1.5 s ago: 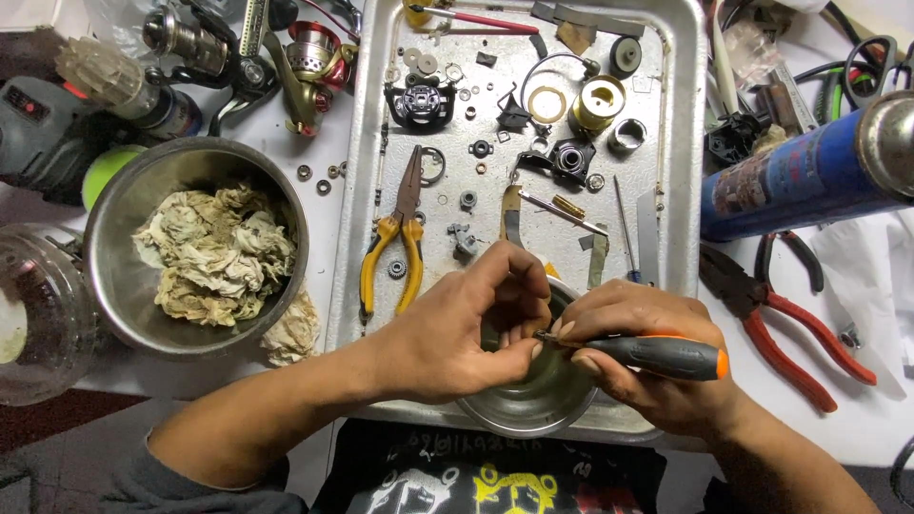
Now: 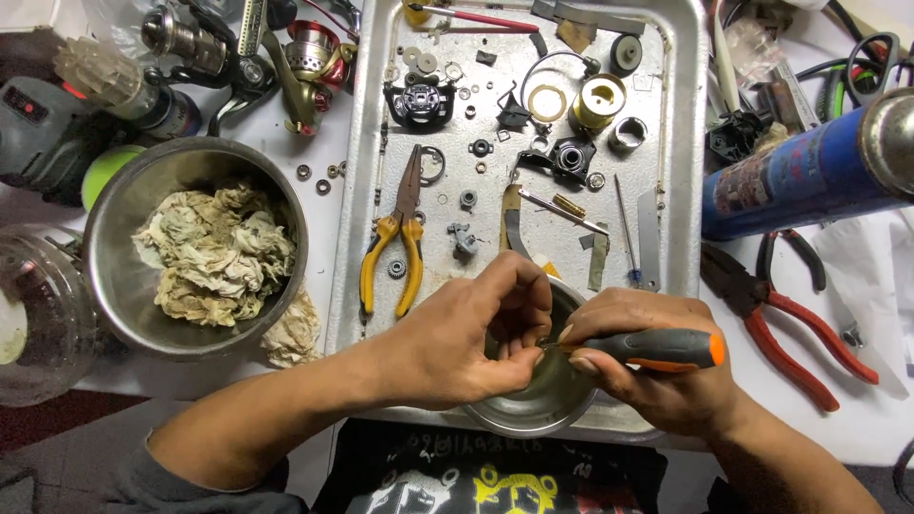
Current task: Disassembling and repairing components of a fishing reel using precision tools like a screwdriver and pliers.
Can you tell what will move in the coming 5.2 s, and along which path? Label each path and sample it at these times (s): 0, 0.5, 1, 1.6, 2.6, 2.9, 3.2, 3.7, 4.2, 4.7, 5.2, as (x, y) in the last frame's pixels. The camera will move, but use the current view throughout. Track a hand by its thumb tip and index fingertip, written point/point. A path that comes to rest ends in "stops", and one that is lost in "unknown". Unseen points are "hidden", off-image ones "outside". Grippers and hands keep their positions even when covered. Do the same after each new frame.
grey and orange screwdriver: (646, 347) (672, 354) (664, 357) (659, 353) (657, 353) (651, 353) (653, 352) (647, 360) (650, 359) (656, 356) (648, 362)
small metal reel part: (541, 346) (544, 330) (544, 327) (543, 328) (543, 337) (543, 338) (546, 340) (546, 340) (545, 339) (545, 339) (548, 349)
left hand: (536, 362)/(542, 314) (534, 346)/(538, 285) (539, 339)/(535, 279) (538, 344)/(539, 285) (539, 352)/(540, 291) (539, 352)/(541, 296) (539, 358)/(550, 302) (536, 353)/(547, 298) (539, 354)/(542, 296) (538, 354)/(542, 294) (542, 362)/(549, 306)
right hand: (575, 356)/(565, 342) (601, 352)/(591, 335) (590, 351)/(585, 332) (588, 345)/(582, 329) (580, 346)/(582, 343) (574, 347)/(575, 342) (577, 346)/(582, 340) (570, 355)/(576, 346) (574, 355)/(576, 345) (581, 355)/(576, 339) (573, 363)/(572, 349)

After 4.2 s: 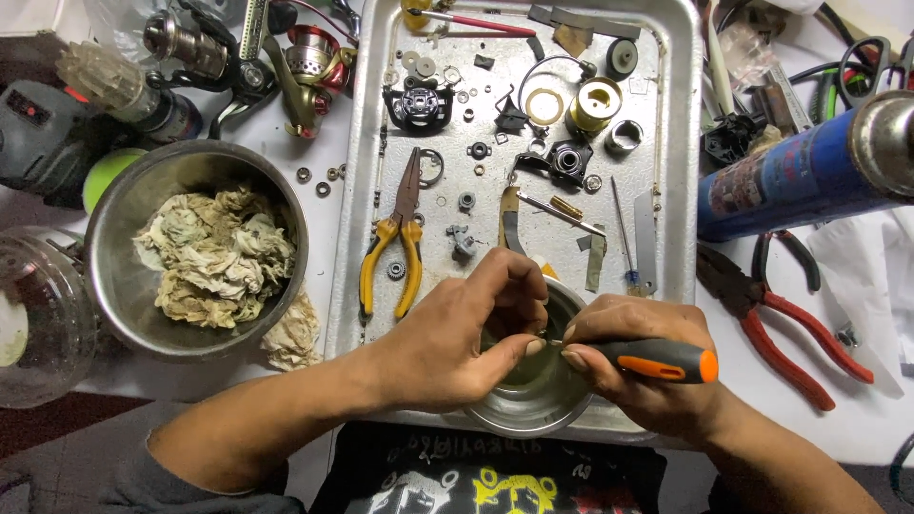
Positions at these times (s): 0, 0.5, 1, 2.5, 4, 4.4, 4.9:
grey and orange screwdriver: (646, 357) (651, 354) (644, 360) (671, 353) (667, 349) stops
left hand: (537, 353)/(539, 296) (535, 353)/(539, 294) (539, 361)/(546, 306) (542, 338)/(555, 325) (544, 345)/(549, 332) stops
right hand: (571, 354)/(573, 344) (578, 354)/(573, 338) (570, 362)/(569, 348) (597, 353)/(588, 334) (592, 354)/(583, 338) (585, 359)/(576, 346) (583, 362)/(573, 348)

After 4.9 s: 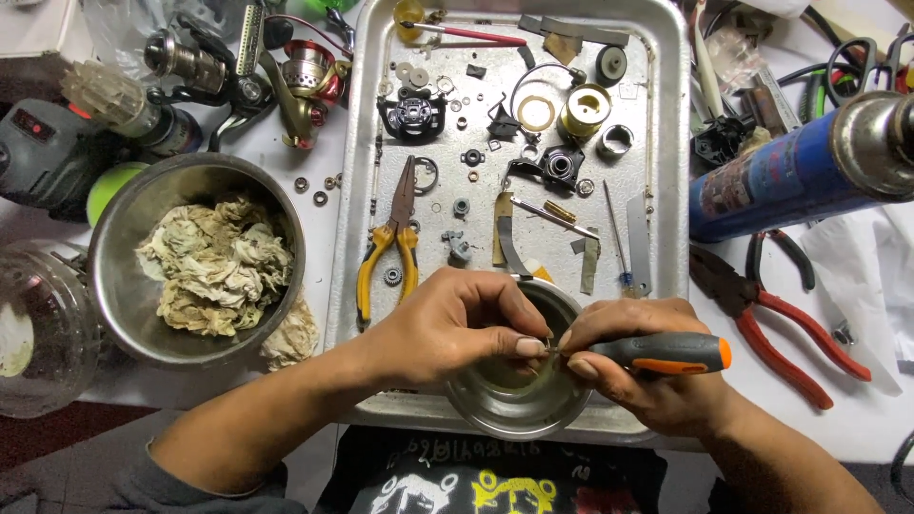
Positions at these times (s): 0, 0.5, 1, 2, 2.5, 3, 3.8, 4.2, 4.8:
grey and orange screwdriver: (651, 353) (650, 354) (664, 346) (640, 347) (634, 354) (627, 348) (619, 358) (620, 370) (620, 362)
small metal reel part: (550, 346) (549, 345) (544, 323) (541, 320) (545, 336) (541, 330) (535, 333) (535, 340) (536, 342)
left hand: (535, 350)/(541, 338) (537, 352)/(542, 339) (533, 335)/(539, 317) (533, 340)/(543, 304) (541, 350)/(547, 325) (539, 353)/(535, 333) (534, 350)/(527, 337) (536, 360)/(534, 342) (536, 360)/(524, 353)
right hand: (574, 363)/(565, 350) (575, 368)/(567, 347) (596, 342)/(597, 317) (611, 357)/(598, 324) (600, 369)/(579, 332) (583, 361)/(582, 325) (568, 371)/(565, 335) (568, 386)/(565, 347) (566, 378)/(563, 344)

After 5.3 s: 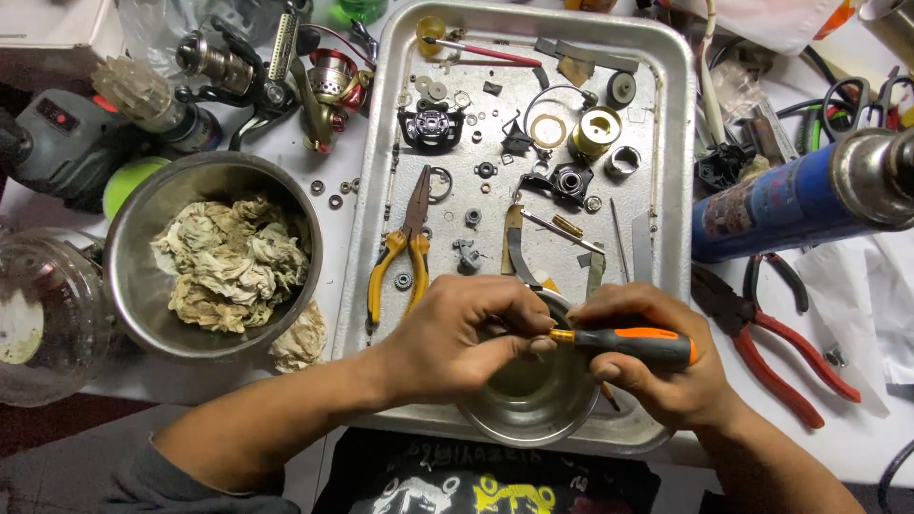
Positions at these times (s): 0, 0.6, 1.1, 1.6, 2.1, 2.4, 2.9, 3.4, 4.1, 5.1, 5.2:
grey and orange screwdriver: (621, 341) (625, 356) (621, 374) (625, 378) (619, 374) (615, 362) (611, 374) (612, 368) (605, 376) (609, 370) (612, 352)
small metal reel part: (548, 334) (544, 329) (539, 342) (544, 348) (540, 346) (541, 342) (536, 343) (537, 342) (528, 343) (528, 340) (536, 343)
left hand: (540, 346)/(542, 337) (543, 348)/(548, 322) (539, 361)/(543, 337) (543, 368)/(540, 352) (541, 361)/(524, 357) (538, 358)/(529, 354) (541, 362)/(531, 348) (533, 353)/(532, 351) (534, 356)/(531, 348) (536, 357)/(527, 346) (537, 347)/(522, 354)
right hand: (602, 365)/(583, 317) (597, 369)/(590, 333) (599, 385)/(589, 350) (600, 389)/(591, 357) (588, 387)/(580, 353) (582, 374)/(580, 347) (585, 383)/(573, 353) (580, 376)/(575, 353) (569, 383)/(571, 379) (566, 384)/(579, 380) (574, 367)/(573, 340)

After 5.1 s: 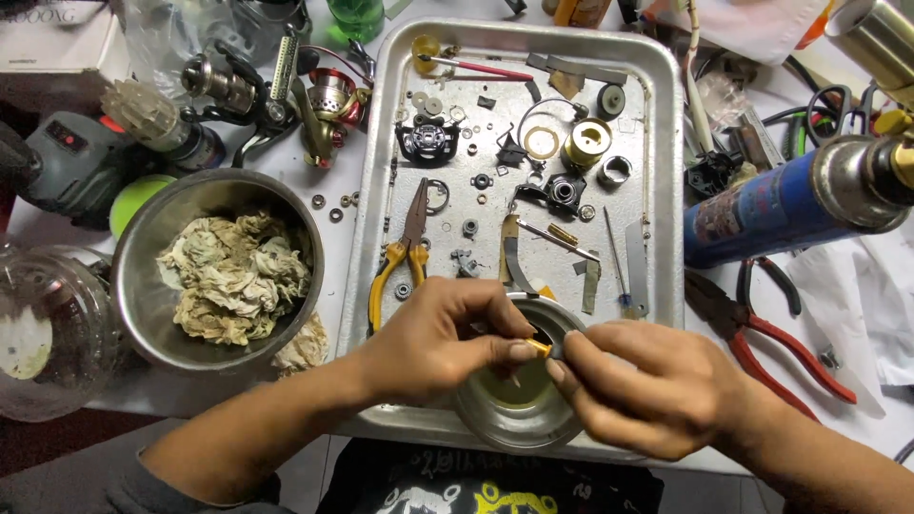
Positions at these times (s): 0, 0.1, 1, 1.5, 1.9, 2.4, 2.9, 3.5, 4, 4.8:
grey and orange screwdriver: (604, 370) (607, 353) (604, 375) (607, 364) (612, 366) (611, 351) (608, 368) (602, 354) (603, 359) (686, 337)
small metal reel part: (526, 343) (533, 345) (530, 348) (526, 337) (533, 338) (537, 342) (536, 345) (536, 349) (537, 349) (530, 313)
left hand: (533, 359)/(524, 348) (534, 349)/(519, 356) (530, 357)/(524, 349) (529, 350)/(524, 342) (531, 340)/(518, 336) (537, 362)/(540, 338) (536, 365)/(532, 347) (541, 373)/(532, 353) (527, 364)/(523, 359) (521, 321)/(529, 297)
right hand: (563, 385)/(576, 380) (571, 368)/(570, 342) (563, 398)/(572, 388) (574, 383)/(562, 356) (574, 385)/(562, 364) (576, 349)/(567, 352) (555, 371)/(564, 350) (567, 358)/(566, 352) (559, 369)/(558, 349) (651, 346)/(649, 306)

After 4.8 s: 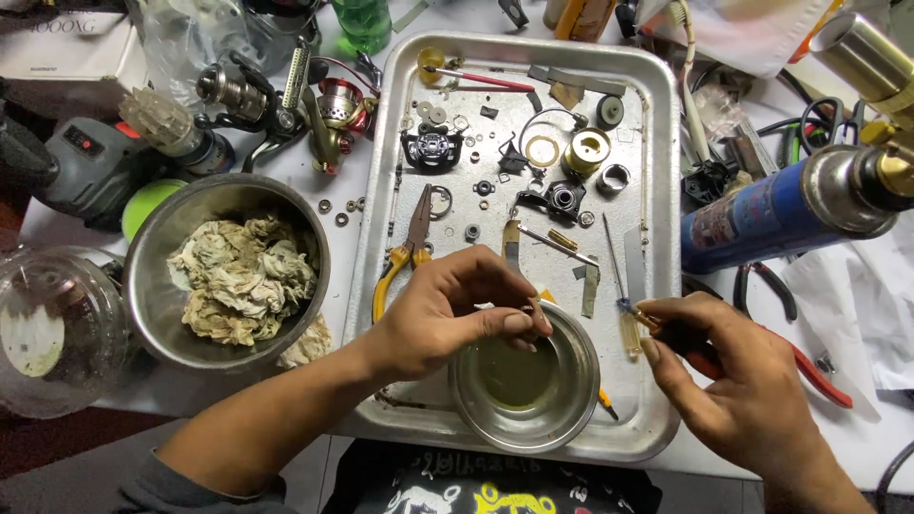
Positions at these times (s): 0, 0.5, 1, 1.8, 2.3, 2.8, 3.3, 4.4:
grey and orange screwdriver: (683, 340) (639, 363) (606, 375) (606, 375) hidden hidden hidden hidden
small metal reel part: (531, 316) (542, 328) (541, 330) (520, 327) (507, 325) stops
left hand: (522, 323)/(530, 300) (533, 340)/(547, 308) (535, 339)/(534, 272) (519, 332)/(523, 258) (507, 328)/(517, 254) (511, 328)/(516, 257) (509, 333)/(514, 258) (511, 337)/(520, 260)
right hand: (649, 350)/(647, 310) (609, 351)/(619, 321) (547, 349)/(553, 314) (539, 358)/(556, 331) (530, 383)/(543, 338) (532, 403)/(548, 338) (549, 419)/(575, 321) (563, 428)/(586, 296)

